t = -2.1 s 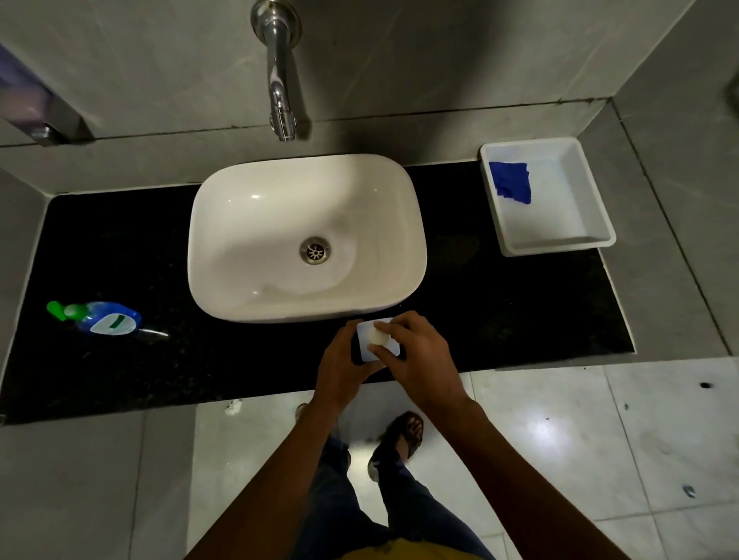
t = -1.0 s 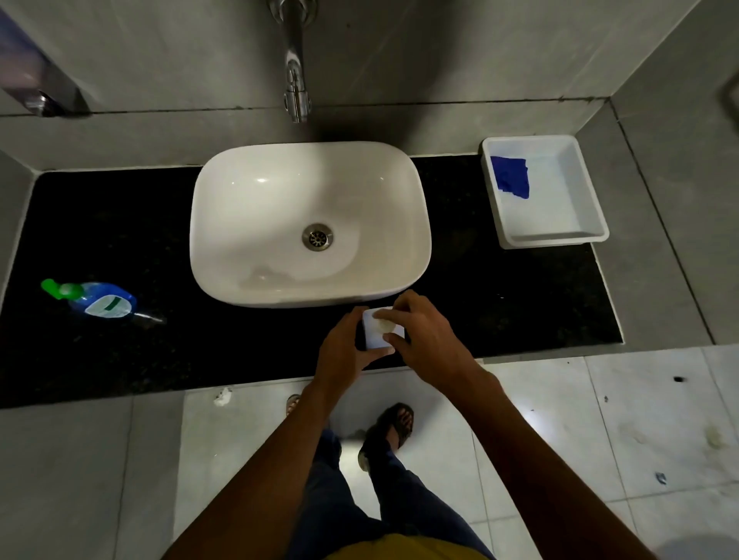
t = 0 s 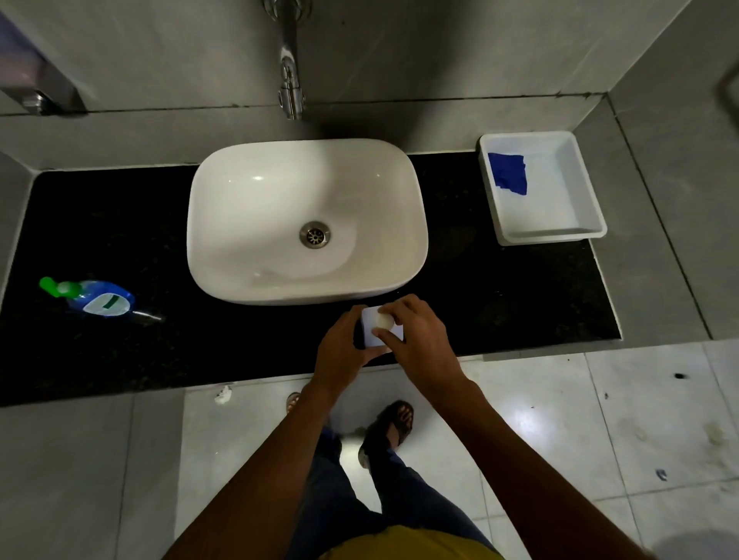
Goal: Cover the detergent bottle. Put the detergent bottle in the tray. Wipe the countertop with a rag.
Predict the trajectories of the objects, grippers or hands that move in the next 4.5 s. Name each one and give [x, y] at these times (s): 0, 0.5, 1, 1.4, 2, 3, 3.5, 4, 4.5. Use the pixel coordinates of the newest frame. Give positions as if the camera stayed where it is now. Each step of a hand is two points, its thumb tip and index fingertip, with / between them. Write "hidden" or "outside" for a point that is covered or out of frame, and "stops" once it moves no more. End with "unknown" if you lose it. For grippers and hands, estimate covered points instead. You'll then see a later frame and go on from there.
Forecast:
clear bottle of blue detergent: [378, 329] [381, 328] [410, 325] [467, 288] [543, 213] [563, 159] [558, 158] [557, 148] [557, 148]
white bottle cap: [385, 321] [385, 321] [426, 312] [494, 270] [586, 176] [598, 121] [591, 122] [591, 111] [591, 111]
left hand: [391, 345]/[376, 316] [379, 347]/[369, 315] [395, 354]/[388, 318] [423, 331]/[415, 310] [480, 277]/[460, 246] [479, 213]/[465, 192] stops
right hand: [379, 331]/[384, 311] [366, 342]/[401, 304] [396, 333]/[429, 311] [459, 290]/[496, 275] [545, 195]/[577, 190] [564, 144]/[587, 144] [551, 156]/[581, 147] [543, 164]/[573, 152] [505, 177]/[508, 158]

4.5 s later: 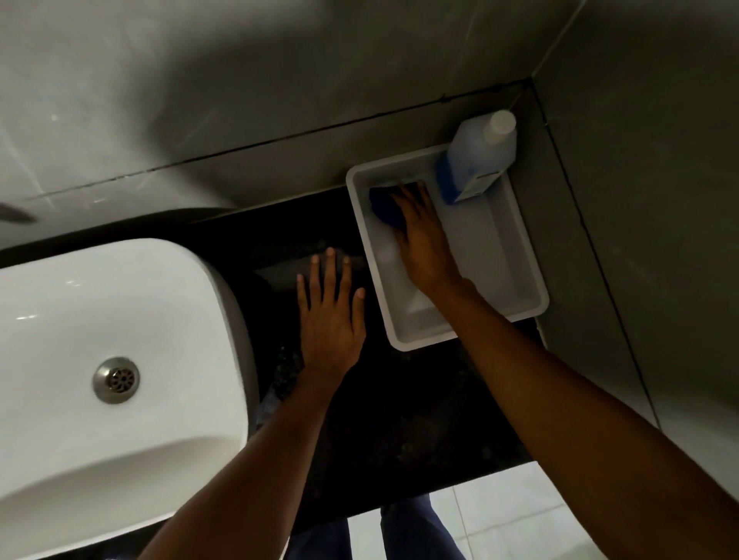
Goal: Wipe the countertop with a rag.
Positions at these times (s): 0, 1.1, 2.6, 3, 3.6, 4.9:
blue rag: [393, 206] [285, 442] [141, 513] [143, 549] outside [296, 479]
left hand: [355, 291]/[341, 259] [221, 541]/[207, 496] outside/[26, 547] outside/[8, 558] outside [166, 549]/[138, 518]
right hand: [396, 226]/[398, 193] [276, 468]/[290, 419] [129, 537]/[150, 492] outside/[140, 527] outside/[17, 543] [304, 508]/[298, 469]

